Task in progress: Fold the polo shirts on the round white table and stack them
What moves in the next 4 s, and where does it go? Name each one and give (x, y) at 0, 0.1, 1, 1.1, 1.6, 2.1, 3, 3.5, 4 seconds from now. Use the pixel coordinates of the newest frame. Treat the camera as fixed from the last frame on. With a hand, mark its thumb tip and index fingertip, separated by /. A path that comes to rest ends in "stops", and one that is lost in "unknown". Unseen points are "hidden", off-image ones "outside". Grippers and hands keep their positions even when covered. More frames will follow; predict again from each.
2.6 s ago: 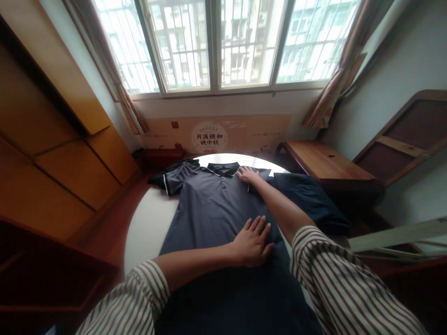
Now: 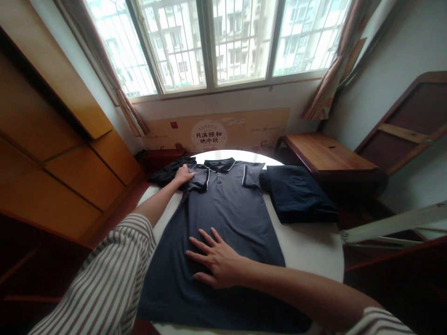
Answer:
left hand: (194, 174)/(188, 168) (189, 171)/(187, 166) (179, 184)/(183, 174) (176, 185)/(181, 176) (173, 171)/(174, 172) (177, 174)/(177, 167) (188, 193)/(191, 186) (192, 168)/(190, 168) (186, 164)/(182, 164)

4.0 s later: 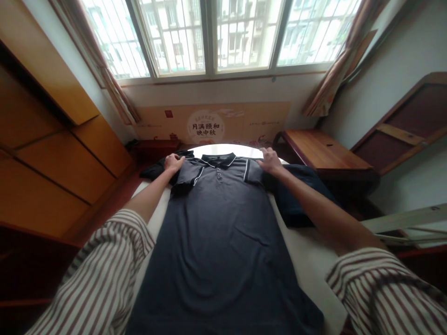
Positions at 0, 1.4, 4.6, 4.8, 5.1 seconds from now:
grey polo shirt with white trim: (219, 225) (220, 230) hidden (220, 241) (219, 229)
left hand: (183, 158)/(179, 157) (184, 308)/(201, 300) unknown
right hand: (251, 159)/(251, 153) (266, 298)/(256, 287) unknown

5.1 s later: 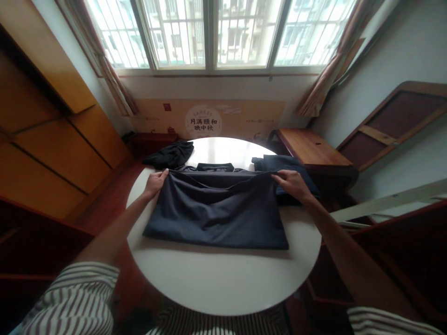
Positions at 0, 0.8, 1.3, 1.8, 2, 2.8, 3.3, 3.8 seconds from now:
grey polo shirt with white trim: (217, 207) (217, 207) (216, 207) (216, 205) (215, 205) (217, 204) (217, 202) (216, 198)
left hand: (169, 171)/(168, 181) (188, 173)/(188, 177) (186, 170)/(184, 174) (185, 170)/(182, 174) (185, 171)/(182, 175) (178, 171)/(173, 169) (171, 169)/(168, 167) (174, 168)/(173, 164)
right hand: (270, 173)/(275, 180) (255, 182)/(253, 179) (259, 175)/(259, 176) (257, 174)/(257, 177) (257, 176)/(255, 177) (262, 177)/(265, 170) (266, 173)/(265, 173) (257, 177)/(255, 172)

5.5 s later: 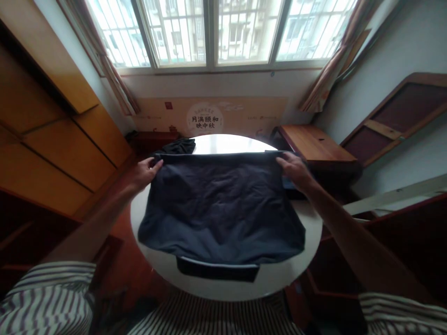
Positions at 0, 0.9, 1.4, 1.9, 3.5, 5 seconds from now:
grey polo shirt with white trim: (221, 208) (214, 214) (215, 211) (239, 212) (242, 212) (248, 212)
left hand: (167, 163)/(165, 165) (169, 193)/(161, 183) (184, 187)/(185, 180) (267, 223)/(275, 203) (258, 167)/(254, 167) (252, 183)/(259, 178)
right hand: (276, 156)/(273, 155) (236, 199)/(237, 186) (221, 202)/(217, 190) (251, 184)/(246, 177) (268, 218)/(275, 197) (221, 243)/(215, 215)

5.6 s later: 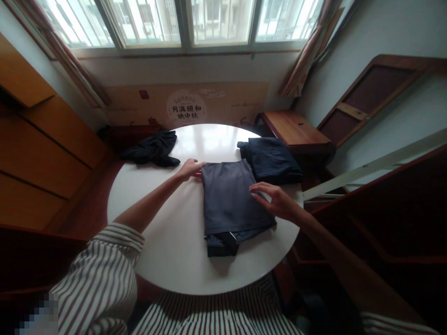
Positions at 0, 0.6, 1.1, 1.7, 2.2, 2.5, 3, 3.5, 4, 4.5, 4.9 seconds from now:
grey polo shirt with white trim: (233, 201) (231, 200) (214, 146) (209, 184) (210, 190) stops
left hand: (207, 163)/(203, 164) (213, 158)/(210, 146) (188, 110)/(183, 96) (183, 219)/(193, 220) (198, 161)/(200, 160) (204, 167)/(201, 154) (205, 155)/(197, 163) (202, 156)/(199, 161) (212, 154)/(208, 162) (186, 168)/(177, 163) (199, 181)/(192, 184)
right hand: (250, 195)/(245, 192) (231, 157)/(233, 155) (236, 118)/(242, 118) (240, 208)/(234, 209) (216, 175)/(214, 170) (213, 179)/(214, 168) (212, 179)/(214, 167) unknown

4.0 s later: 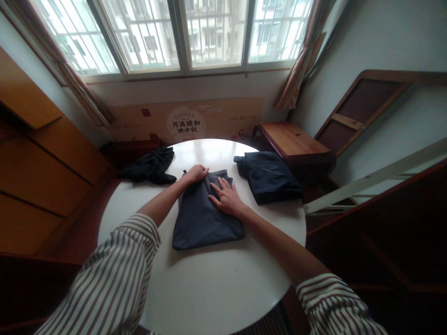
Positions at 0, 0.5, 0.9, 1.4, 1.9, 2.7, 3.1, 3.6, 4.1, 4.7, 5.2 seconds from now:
grey polo shirt with white trim: (207, 210) (207, 210) (207, 211) (206, 211) (209, 205) (208, 209) (209, 210) (209, 212) (204, 175) (212, 216) (212, 213)
left hand: (209, 169)/(205, 177) (182, 185)/(173, 180) (194, 200)/(189, 202) (187, 206)/(187, 196) (186, 189)/(183, 184) (185, 206)/(180, 200) (199, 201)/(203, 193) (190, 204)/(190, 196) (178, 182)/(185, 174) (188, 213)/(187, 205) (186, 199)/(184, 201)
right hand: (209, 197)/(211, 183) (223, 187)/(233, 176) (215, 195)/(228, 194) (221, 207)/(228, 177) (222, 185)/(230, 171) (225, 198)/(225, 183) (212, 198)/(210, 188) (221, 197)/(219, 185) (234, 178)/(221, 168) (229, 205)/(225, 195) (233, 191)/(236, 193)

